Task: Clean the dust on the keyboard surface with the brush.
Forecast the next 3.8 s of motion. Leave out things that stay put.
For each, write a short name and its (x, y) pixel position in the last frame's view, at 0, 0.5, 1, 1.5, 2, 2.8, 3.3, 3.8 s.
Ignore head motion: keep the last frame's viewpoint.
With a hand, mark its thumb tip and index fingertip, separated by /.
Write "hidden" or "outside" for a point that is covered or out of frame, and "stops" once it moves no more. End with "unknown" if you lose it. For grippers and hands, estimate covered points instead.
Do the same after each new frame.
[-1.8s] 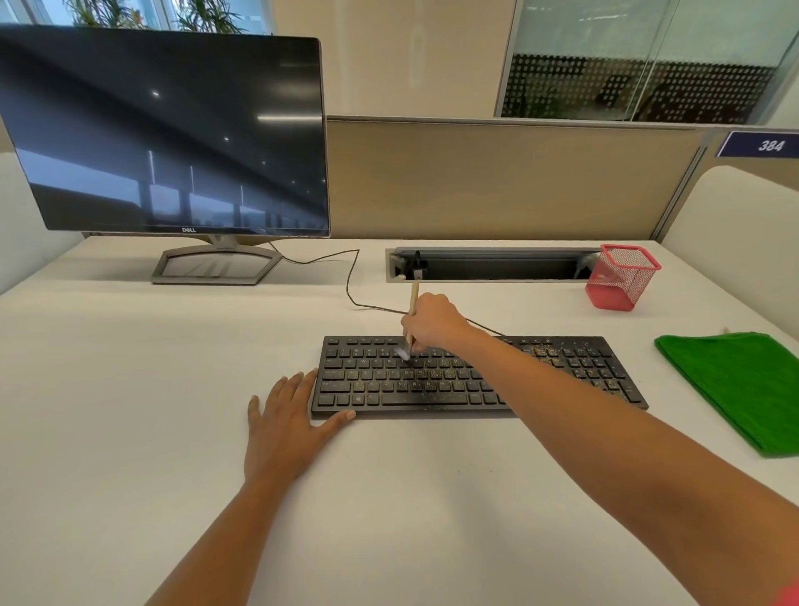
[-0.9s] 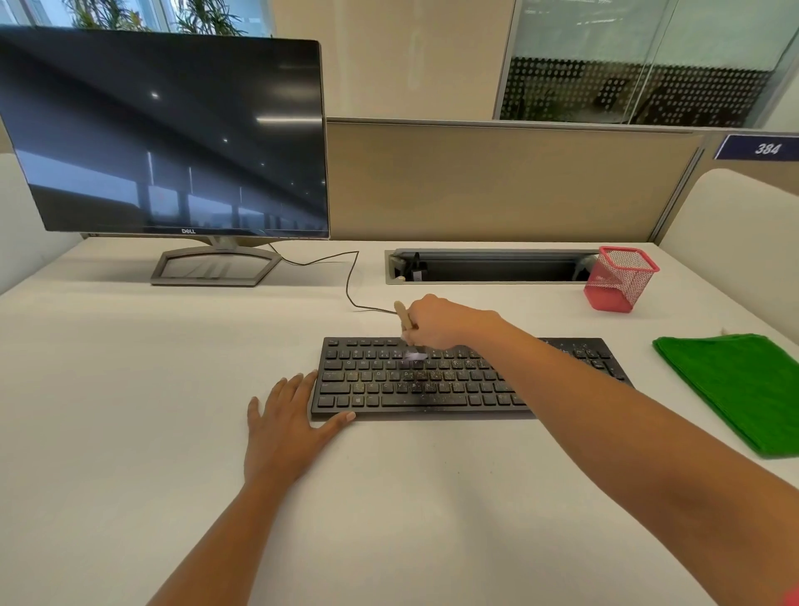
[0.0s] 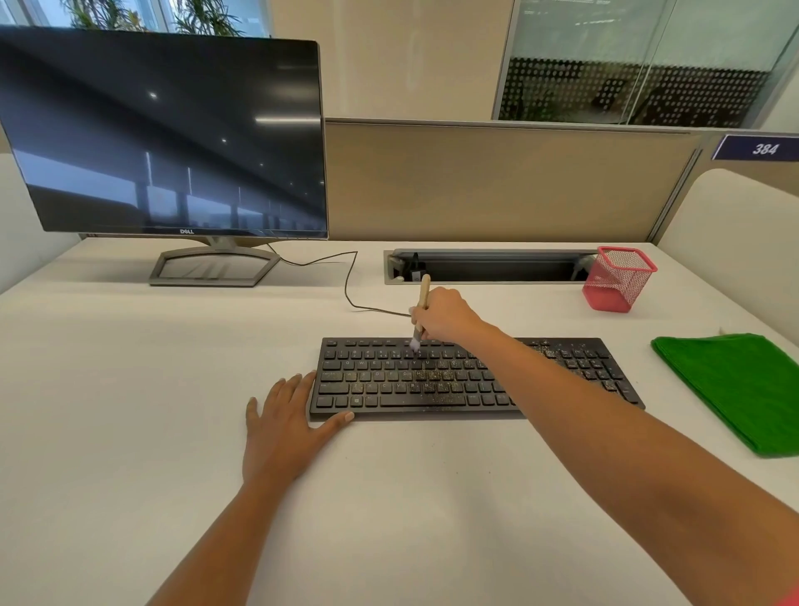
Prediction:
small wooden-handled brush: (421, 312) (411, 315) (409, 310) (399, 325) (425, 310) (410, 324) (434, 311) (435, 318)
right hand: (410, 306)/(418, 315) (399, 309)/(405, 321) (400, 303)/(406, 316) (389, 322)/(399, 335) (416, 303)/(421, 313) (403, 318)/(407, 331) (425, 306)/(431, 314) (426, 315)/(429, 324)

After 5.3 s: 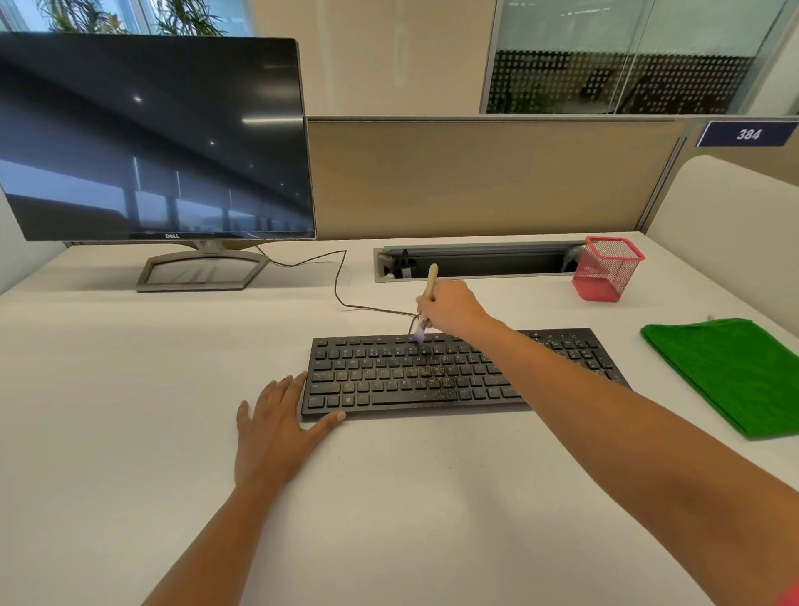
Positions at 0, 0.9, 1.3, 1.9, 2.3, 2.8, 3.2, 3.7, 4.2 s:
small wooden-handled brush: (427, 302) (440, 310) (437, 320) (446, 315) (453, 308) (448, 307) (433, 319) (453, 303) (452, 310)
right hand: (420, 297)/(425, 307) (430, 308)/(435, 316) (429, 320)/(436, 328) (439, 309)/(445, 318) (445, 303)/(449, 310) (439, 302)/(446, 309) (426, 316)/(429, 327) (446, 298)/(454, 308) (443, 307)/(447, 315)

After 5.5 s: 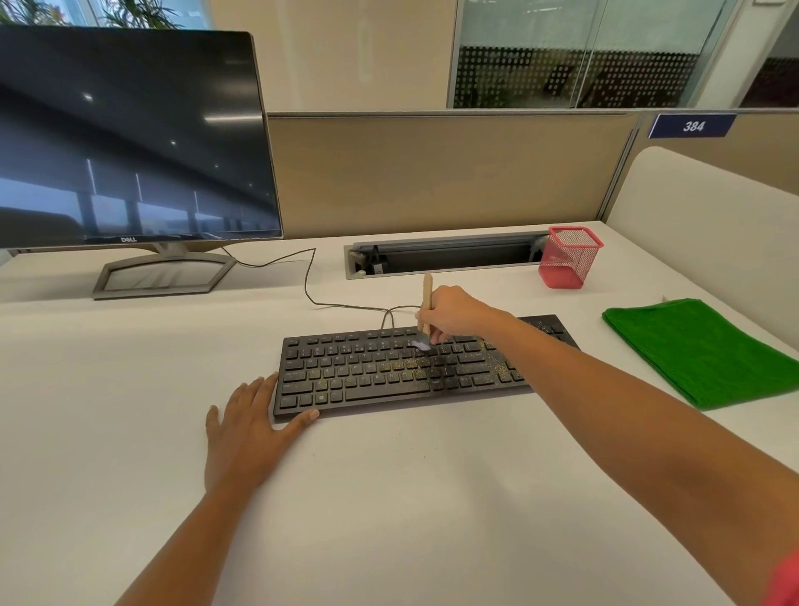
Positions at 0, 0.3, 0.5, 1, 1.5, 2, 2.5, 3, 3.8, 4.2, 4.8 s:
small wooden-handled brush: (426, 312) (421, 311) (445, 306) (443, 302) (448, 295) (455, 302) (462, 304) (445, 307) (485, 295) (480, 296) (465, 304)
right hand: (419, 312)/(424, 322) (411, 311)/(415, 319) (439, 304)/(443, 307) (435, 296)/(441, 301) (440, 291)/(445, 299) (447, 302)/(453, 308) (455, 302)/(460, 309) (434, 301)/(434, 310) (478, 290)/(484, 296) (474, 291)/(480, 297) (455, 302)/(460, 308)

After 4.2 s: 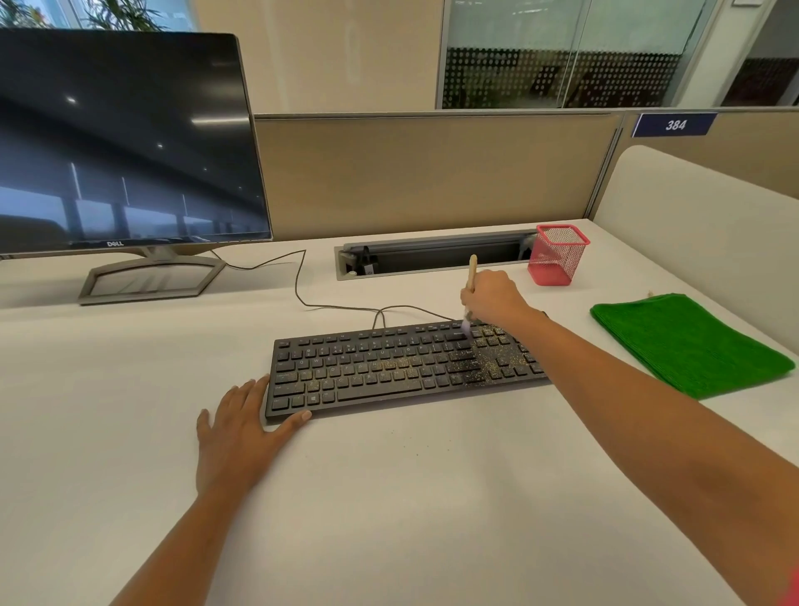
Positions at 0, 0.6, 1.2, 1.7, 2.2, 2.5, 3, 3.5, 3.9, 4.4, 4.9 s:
small wooden-handled brush: (469, 294) (455, 302) (452, 302) (469, 304) (436, 295) (345, 308) (290, 328) (283, 322) (277, 335) (275, 329) (294, 328)
right hand: (464, 289)/(470, 295) (445, 300)/(450, 306) (443, 299)/(448, 306) (464, 303)/(471, 306) (427, 287)/(432, 293) (335, 301)/(338, 307) (278, 319)/(285, 333) (271, 312)/(280, 326) (265, 332)/(279, 345) (263, 325)/(279, 336) (286, 321)/(298, 332)

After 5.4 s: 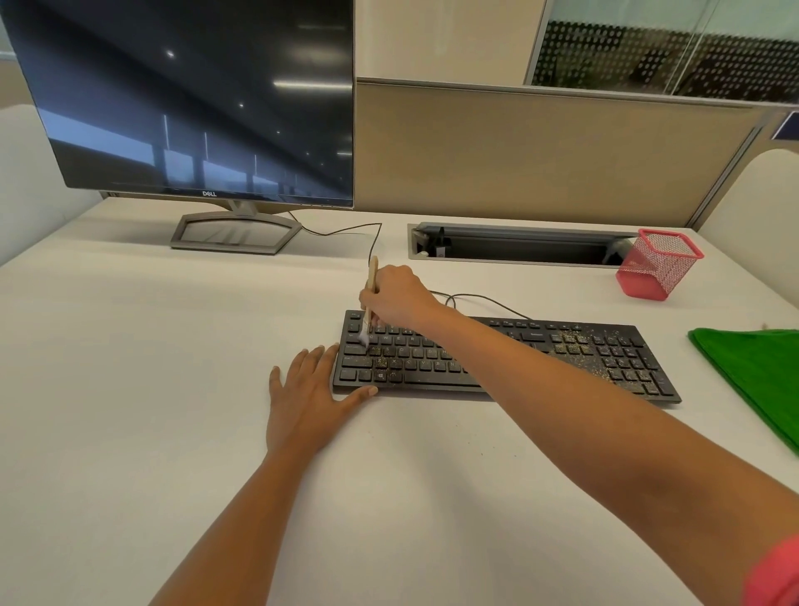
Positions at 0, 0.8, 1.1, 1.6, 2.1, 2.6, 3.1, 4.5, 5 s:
small wooden-handled brush: (370, 300) (350, 297) (369, 305) (391, 310) (388, 306) (368, 308) (405, 297) (416, 291) (419, 290)
right hand: (362, 291)/(367, 303) (340, 291)/(351, 302) (364, 298)/(372, 305) (386, 303)/(391, 308) (381, 300)/(387, 307) (358, 301)/(367, 314) (399, 289)/(413, 303) (410, 281)/(417, 293) (415, 282)/(420, 292)

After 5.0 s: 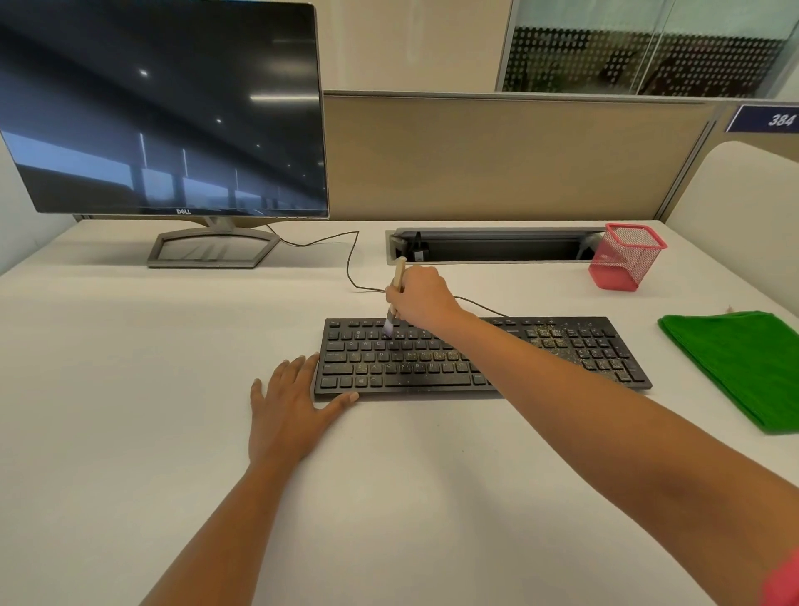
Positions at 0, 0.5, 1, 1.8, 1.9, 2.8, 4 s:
small wooden-handled brush: (395, 295) (392, 315) (411, 316) (406, 314) (406, 313) (418, 299) (429, 315)
right hand: (390, 286)/(396, 297) (384, 306)/(391, 315) (402, 302)/(406, 306) (399, 307)/(405, 315) (398, 303)/(405, 311) (410, 287)/(418, 297) (423, 303)/(427, 309)

